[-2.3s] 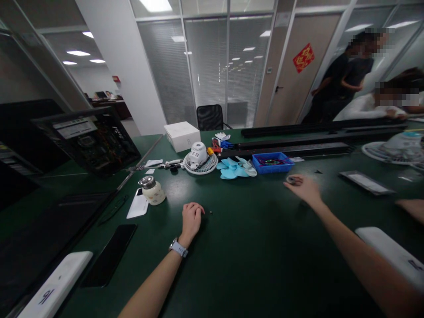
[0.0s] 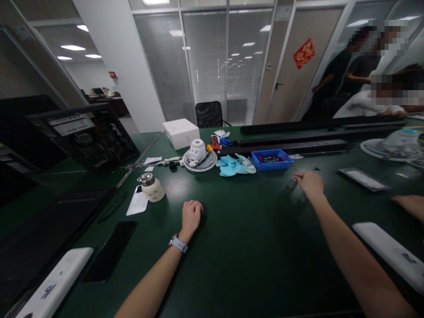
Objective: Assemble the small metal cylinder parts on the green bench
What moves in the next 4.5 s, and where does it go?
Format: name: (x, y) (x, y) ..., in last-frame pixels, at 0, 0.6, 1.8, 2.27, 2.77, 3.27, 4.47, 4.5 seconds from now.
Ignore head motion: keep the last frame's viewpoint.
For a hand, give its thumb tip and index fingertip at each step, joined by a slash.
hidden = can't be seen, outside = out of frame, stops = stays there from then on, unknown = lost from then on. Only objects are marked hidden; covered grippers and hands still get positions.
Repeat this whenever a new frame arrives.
grey metal cylinder: (305, 197) (300, 192) (219, 211) (220, 210) (233, 203) hidden (307, 196) (307, 196)
left hand: (198, 205)/(201, 213) (198, 205)/(202, 212) (219, 210)/(220, 204) (207, 206)/(209, 203) (199, 203)/(204, 200) (200, 202)/(205, 204) stops
right hand: (295, 176)/(295, 176) (297, 176)/(296, 176) (219, 216)/(216, 207) (216, 218)/(216, 205) (232, 208)/(231, 198) unknown

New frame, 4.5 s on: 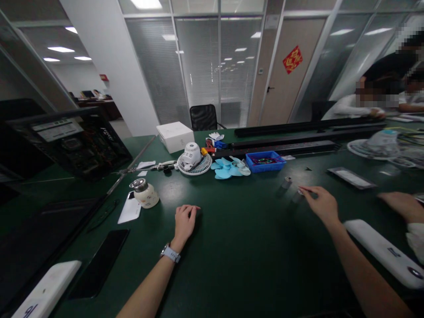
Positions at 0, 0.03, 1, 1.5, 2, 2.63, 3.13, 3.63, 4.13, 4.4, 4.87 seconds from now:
grey metal cylinder: (287, 183) (287, 183) (288, 182) (267, 184) (220, 209) (219, 210) (237, 195) (295, 185) stops
left hand: (196, 207)/(200, 209) (195, 207)/(200, 209) (196, 207)/(201, 210) (197, 208)/(201, 210) (211, 209)/(211, 203) (203, 212)/(203, 209) (195, 207)/(196, 218) (193, 210)/(196, 217) (193, 208)/(195, 218) stops
right hand: (302, 188)/(300, 188) (303, 188)/(301, 189) (287, 183)/(297, 177) (264, 187)/(264, 180) (218, 217)/(216, 201) (217, 219)/(216, 206) (236, 198)/(237, 191) (291, 183)/(297, 181) (217, 209)/(216, 201) (202, 215)/(202, 212) (295, 175)/(295, 174)

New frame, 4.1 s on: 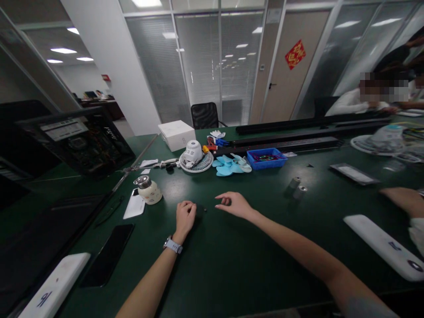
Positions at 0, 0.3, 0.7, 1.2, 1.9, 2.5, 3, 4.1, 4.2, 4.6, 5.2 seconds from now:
grey metal cylinder: (301, 192) (301, 192) (301, 192) (301, 192) (301, 192) (300, 191) (219, 207) (265, 195) (292, 191) (307, 195) (307, 195)
left hand: (195, 204)/(197, 214) (196, 204)/(197, 214) (196, 202)/(197, 213) (195, 201)/(197, 213) (196, 201)/(198, 213) (197, 202)/(198, 212) (209, 209)/(207, 201) (202, 207)/(203, 203) (200, 205)/(202, 202) (192, 203)/(196, 201) (191, 203)/(197, 203)
right hand: (219, 205)/(217, 198) (204, 211)/(204, 208) (295, 171)/(296, 170) (298, 174)/(299, 177) (297, 177)/(299, 178) (294, 191)/(302, 187) (215, 214)/(215, 203) (260, 199)/(260, 190) (285, 194)/(287, 187) (293, 190)/(312, 179) (201, 213)/(202, 210)

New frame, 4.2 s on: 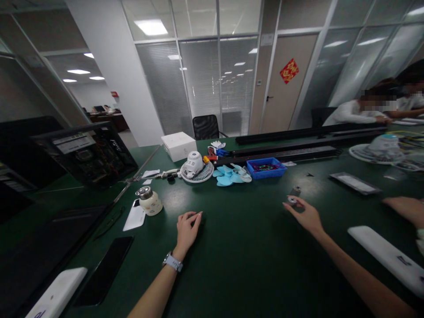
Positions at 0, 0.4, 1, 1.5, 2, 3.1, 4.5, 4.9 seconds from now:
grey metal cylinder: (296, 191) (296, 191) (296, 191) (296, 191) (296, 191) (275, 191) (224, 218) (223, 217)
grey metal cylinder: (291, 201) (306, 204) stops
left hand: (200, 216)/(202, 213) (192, 214)/(197, 212) (191, 215)/(197, 214) (193, 214)/(197, 214) (193, 214)/(195, 212) (197, 216)/(197, 213) (224, 212)/(225, 214) (208, 214)/(209, 214)
right hand: (285, 204)/(287, 197) (292, 200)/(310, 188) (201, 225)/(202, 221) (307, 194)/(306, 191) (311, 200)/(312, 200) (271, 193)/(270, 186) (221, 223)/(220, 214) (220, 224)/(220, 213)

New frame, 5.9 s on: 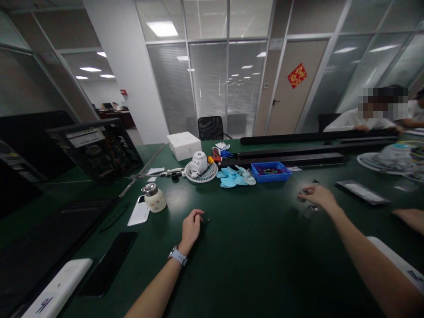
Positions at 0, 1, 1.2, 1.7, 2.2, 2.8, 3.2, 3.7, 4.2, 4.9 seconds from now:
grey metal cylinder: (311, 210) (311, 210) (311, 210) (311, 210) (311, 210) (278, 211) (223, 220) (224, 219) (234, 214) (278, 213)
left hand: (198, 215)/(204, 214) (196, 215)/(200, 218) (196, 214)/(200, 217) (196, 215)/(200, 218) (196, 215)/(201, 218) (205, 215)/(210, 215) (223, 223)/(222, 214) (211, 214)/(213, 210) (204, 216)/(207, 212) (194, 215)/(199, 221)
right hand: (299, 194)/(303, 191) (216, 217)/(214, 216) (272, 193)/(269, 191) (311, 197)/(312, 196) (310, 196)/(312, 196) (274, 213)/(277, 201) (224, 226)/(221, 211) (222, 227)/(222, 213) (233, 219)/(232, 207) (286, 208)/(295, 197)

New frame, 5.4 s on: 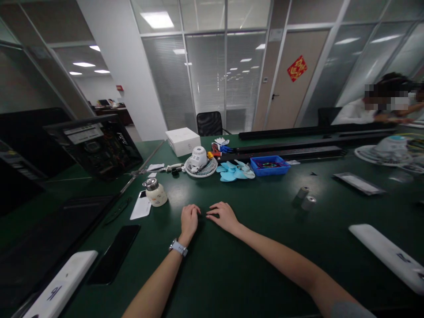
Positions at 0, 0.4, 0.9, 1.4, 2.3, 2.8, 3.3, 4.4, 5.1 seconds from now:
grey metal cylinder: (303, 193) (303, 193) (303, 193) (303, 193) (237, 205) (221, 209) (222, 210) (288, 184) (305, 192)
left hand: (195, 209)/(200, 214) (195, 208)/(200, 214) (195, 208)/(200, 214) (196, 209)/(200, 215) (204, 207)/(206, 203) (222, 206)/(223, 204) (219, 203)/(220, 204) (206, 205)/(208, 206) (201, 203)/(203, 203)
right hand: (206, 217)/(205, 215) (279, 191)/(276, 188) (311, 196)/(311, 196) (312, 199)/(313, 199) (232, 210)/(233, 205) (221, 215)/(218, 210) (219, 216)/(217, 210) (281, 188)/(281, 182) (247, 190)/(246, 183)

